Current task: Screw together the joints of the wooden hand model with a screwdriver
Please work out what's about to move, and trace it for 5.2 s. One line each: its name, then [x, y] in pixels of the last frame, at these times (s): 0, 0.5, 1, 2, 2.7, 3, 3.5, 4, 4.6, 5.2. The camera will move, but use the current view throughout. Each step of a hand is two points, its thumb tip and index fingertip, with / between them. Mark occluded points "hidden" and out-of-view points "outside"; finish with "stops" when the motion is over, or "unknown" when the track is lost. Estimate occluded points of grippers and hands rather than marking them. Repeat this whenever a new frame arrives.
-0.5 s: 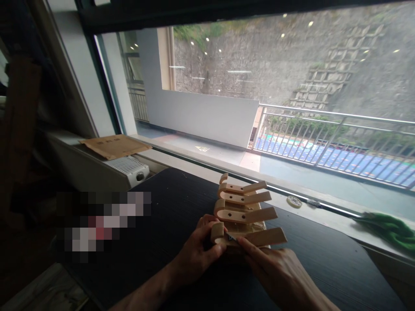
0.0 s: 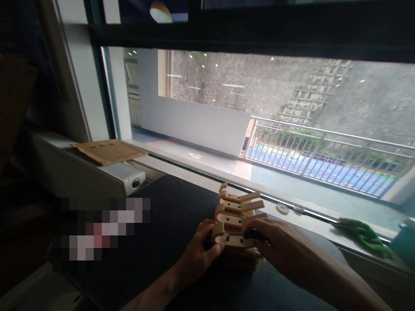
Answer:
black-handled screwdriver: [250, 234] [238, 221] [239, 225] [233, 224] [237, 219] stops
right hand: [256, 239]/[249, 239] [242, 210]/[241, 215] [241, 216]/[243, 221] [232, 213]/[232, 216] [232, 208]/[240, 213] [232, 212]/[237, 218] [232, 214]/[233, 214] [234, 211]/[233, 214] [233, 211]/[236, 217] [235, 207]/[237, 214]

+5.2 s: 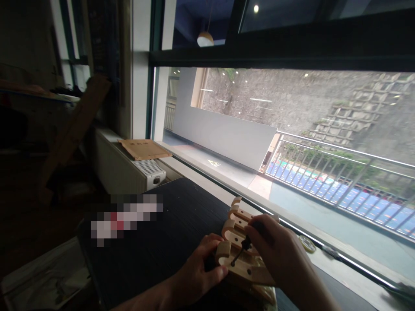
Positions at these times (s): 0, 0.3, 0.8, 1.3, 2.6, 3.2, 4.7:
smartphone with lit screen: [124, 219] [124, 219] [124, 219] [124, 219] [124, 219] [124, 219] [129, 226]
left hand: [223, 271]/[229, 257] [223, 270]/[229, 258] [224, 270]/[229, 256] [223, 271]/[230, 257] [218, 268]/[229, 239] [225, 273]/[232, 253] [107, 251]/[139, 212]
right hand: [247, 227]/[249, 235] [245, 232]/[243, 232] [248, 231]/[247, 229] [244, 233]/[245, 235] [245, 226]/[241, 225] [242, 230]/[244, 233] unknown

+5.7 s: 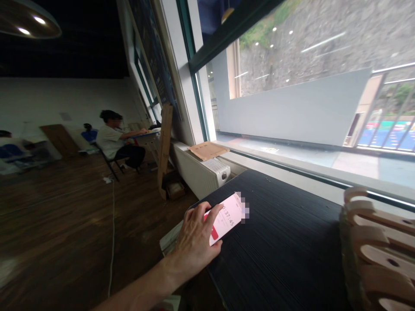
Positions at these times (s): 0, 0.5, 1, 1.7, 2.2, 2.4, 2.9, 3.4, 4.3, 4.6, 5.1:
smartphone with lit screen: [222, 219] [224, 215] [234, 207] [230, 210] stops
left hand: [212, 237]/[222, 207] [216, 235]/[222, 202] [240, 222]/[243, 193] [396, 310]/[403, 282] outside outside outside/[411, 295] [405, 308]/outside [404, 306]/outside [402, 309]/outside [403, 309]/outside

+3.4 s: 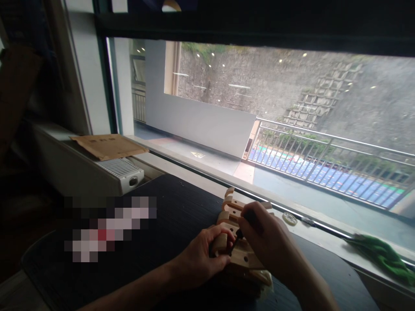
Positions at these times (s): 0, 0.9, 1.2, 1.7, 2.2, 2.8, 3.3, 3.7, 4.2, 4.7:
right hand: [240, 221]/[242, 223] [237, 224]/[235, 219] [238, 218]/[244, 225] [242, 219]/[246, 224] [239, 221]/[244, 228] [240, 220]/[245, 226] [241, 221]/[245, 226] [242, 225]/[242, 226] [240, 225]/[239, 224] [242, 224]/[243, 217]

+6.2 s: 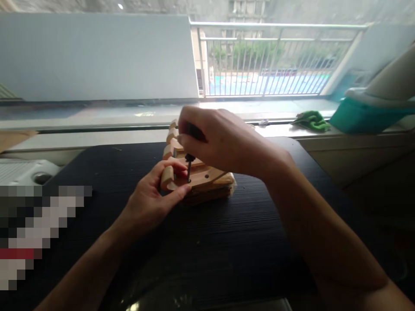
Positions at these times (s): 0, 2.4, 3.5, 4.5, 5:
black-handled screwdriver: [190, 154] hidden [179, 156] [175, 159] [177, 159]

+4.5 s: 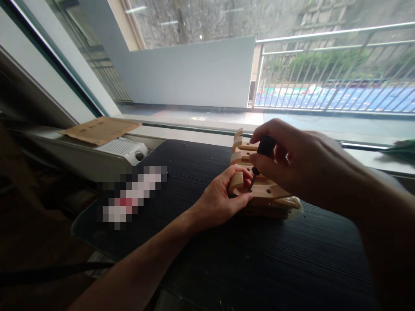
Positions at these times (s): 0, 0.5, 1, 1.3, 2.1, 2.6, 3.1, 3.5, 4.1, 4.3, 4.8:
right hand: [255, 157]/[257, 151] [253, 156]/[257, 148] [248, 162]/[251, 151] [257, 154]/[265, 156] [252, 157]/[249, 144] [252, 158]/[255, 155] [249, 153]/[252, 152] [245, 155]/[241, 151] [256, 150]/[255, 151] [254, 152]/[249, 150] [248, 158]/[247, 155]

